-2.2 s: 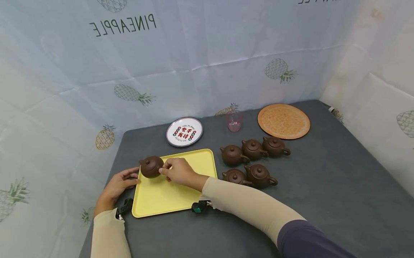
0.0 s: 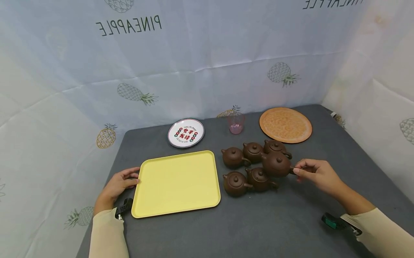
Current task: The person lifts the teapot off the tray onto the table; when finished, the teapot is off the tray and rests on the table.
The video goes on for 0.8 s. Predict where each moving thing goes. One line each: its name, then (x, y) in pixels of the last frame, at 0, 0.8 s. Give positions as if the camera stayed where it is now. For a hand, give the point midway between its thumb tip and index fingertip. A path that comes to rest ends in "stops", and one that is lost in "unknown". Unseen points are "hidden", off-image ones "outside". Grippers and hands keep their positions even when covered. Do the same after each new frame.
round brown clay teapot: (276, 164) (283, 174)
right hand: (296, 173) (302, 182)

